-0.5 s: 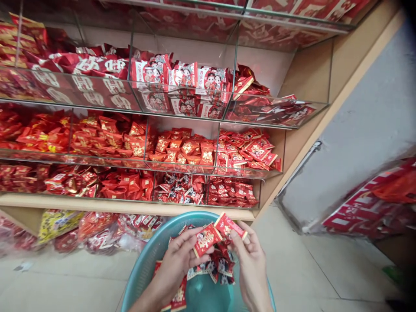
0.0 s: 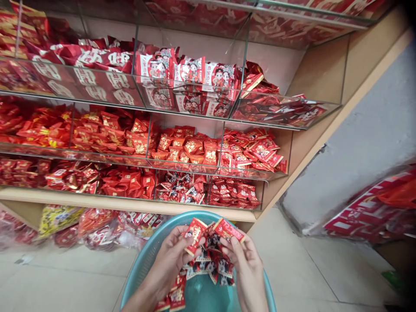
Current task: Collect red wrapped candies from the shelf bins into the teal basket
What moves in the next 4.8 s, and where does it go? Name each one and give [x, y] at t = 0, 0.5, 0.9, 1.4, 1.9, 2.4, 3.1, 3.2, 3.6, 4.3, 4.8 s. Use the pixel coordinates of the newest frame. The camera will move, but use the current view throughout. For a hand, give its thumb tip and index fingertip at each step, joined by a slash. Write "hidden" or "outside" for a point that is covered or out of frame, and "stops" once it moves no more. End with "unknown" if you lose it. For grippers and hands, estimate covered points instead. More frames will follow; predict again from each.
red wrapped candy: [195, 236] [201, 239] [202, 237] [211, 237] [211, 246] [211, 245] [208, 241] [207, 241] [202, 239] hidden hidden
red wrapped candy: [229, 232] [217, 236] [219, 242] [213, 236] hidden hidden hidden hidden hidden hidden hidden
red wrapped candy: hidden hidden hidden hidden [281, 166] [291, 163] [227, 220] [224, 222] [213, 235] [203, 239] [204, 241]
left hand: [197, 235]/[192, 231] [204, 239]/[200, 225] [204, 239]/[201, 222] [215, 242]/[205, 229] [214, 244]/[202, 232] [214, 243]/[203, 232] [207, 239]/[203, 228] [207, 238]/[203, 227] [202, 236]/[198, 223] [203, 233]/[208, 232] [205, 231]/[207, 230]
right hand: [233, 238]/[232, 231] [224, 246]/[222, 234] [222, 247]/[222, 236] [213, 245]/[216, 233] [287, 162]/[289, 163] [301, 159]/[300, 164] [236, 242]/[233, 232] [232, 248]/[227, 236] [218, 262]/[213, 249] [205, 267]/[198, 260] [273, 178]/[276, 170]

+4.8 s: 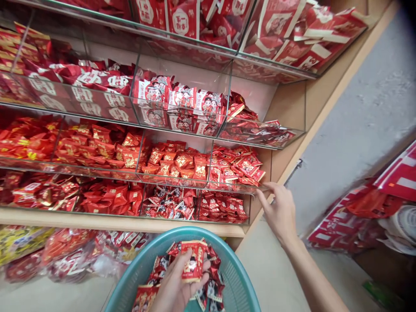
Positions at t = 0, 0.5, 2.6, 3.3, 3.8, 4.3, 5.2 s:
left hand: [194, 249]/[197, 248] [192, 247]/[195, 249] outside/[200, 285] outside outside outside outside
right hand: [257, 192]/[260, 185] [261, 180]/[259, 181] [206, 297]/[194, 291] outside unknown

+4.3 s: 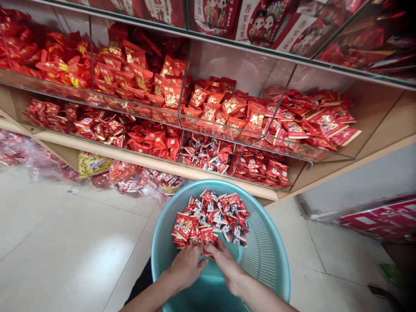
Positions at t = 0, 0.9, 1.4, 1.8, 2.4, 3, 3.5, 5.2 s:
left hand: [205, 260]/[206, 255] [214, 274]/[219, 261] [206, 263]/[208, 256] [196, 259]/[199, 246] [190, 263]/[201, 246] [193, 259]/[199, 243] [195, 265]/[198, 243] unknown
right hand: [207, 246]/[207, 238] [213, 226]/[203, 233] [213, 242]/[209, 242] [206, 248]/[199, 255] [211, 247]/[201, 253] [211, 248]/[201, 253] [210, 249]/[203, 254] [328, 122]/[320, 122]

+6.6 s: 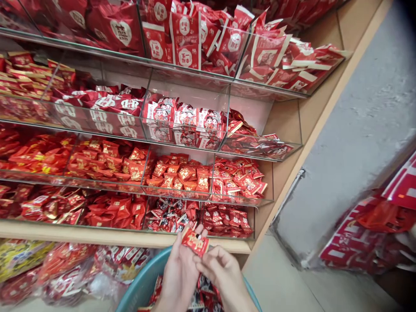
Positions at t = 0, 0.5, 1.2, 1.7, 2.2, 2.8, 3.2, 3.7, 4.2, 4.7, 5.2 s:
red wrapped candy: [195, 243] [195, 263] [198, 272] [197, 269] hidden hidden hidden hidden hidden hidden hidden
red wrapped candy: hidden hidden [250, 180] [221, 229] [195, 273] [195, 276] [193, 276] [191, 269] hidden hidden hidden
red wrapped candy: hidden hidden hidden hidden hidden hidden [240, 181] [229, 192] [184, 267] [189, 270] [185, 270]
left hand: [180, 234]/[197, 224] [185, 247]/[193, 242] [191, 251]/[197, 249] [188, 247]/[198, 247] [197, 255]/[198, 249] [195, 258]/[195, 253] [193, 259]/[193, 253] [189, 254]/[191, 249] [180, 250]/[194, 245] [189, 258]/[190, 253] [190, 257]/[192, 253]
right hand: [205, 251]/[208, 262] [256, 182]/[254, 178] [249, 182]/[249, 177] [225, 224]/[223, 216] [202, 256]/[199, 251] [235, 182]/[237, 180] [239, 178]/[237, 179] [234, 195]/[228, 193] [189, 267]/[184, 258] [202, 267]/[194, 256] [194, 273]/[189, 254]

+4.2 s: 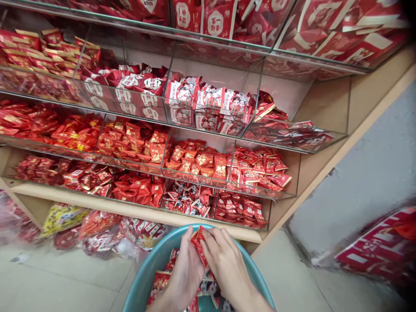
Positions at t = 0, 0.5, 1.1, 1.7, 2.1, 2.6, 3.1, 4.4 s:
red wrapped candy: [199, 244] [204, 246] [200, 246] [204, 251] [201, 252] [205, 255] [193, 252] [194, 276]
red wrapped candy: hidden hidden hidden [271, 181] [273, 180] [240, 236] [213, 258] [216, 279]
left hand: [196, 229]/[209, 226] [204, 236]/[205, 232] [205, 236]/[207, 233] [206, 236]/[207, 232] [203, 237]/[203, 235] [208, 241]/[208, 238] [200, 245]/[211, 243] [195, 255]/[200, 255]
right hand: [204, 245]/[199, 236] [217, 246]/[210, 235] [209, 250]/[204, 233] [264, 181]/[271, 171] [265, 180]/[270, 174] [240, 237]/[239, 226] [208, 258]/[214, 247] [217, 288]/[219, 268]

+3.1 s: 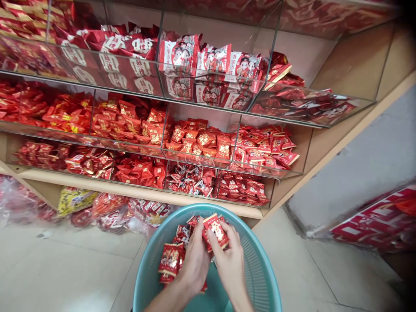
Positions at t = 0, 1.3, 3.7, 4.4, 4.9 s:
red wrapped candy: [197, 227] [198, 248] hidden hidden hidden
red wrapped candy: [216, 232] [219, 249] [217, 289] [221, 292] [211, 283]
left hand: [203, 221]/[214, 220] [199, 230]/[203, 230] [203, 256]/[216, 257] [130, 228]/[149, 227] [136, 227]/[151, 227]
right hand: [212, 233]/[216, 223] [220, 257]/[222, 241] [219, 278]/[218, 261] [216, 276]/[214, 274] [206, 271]/[206, 271]

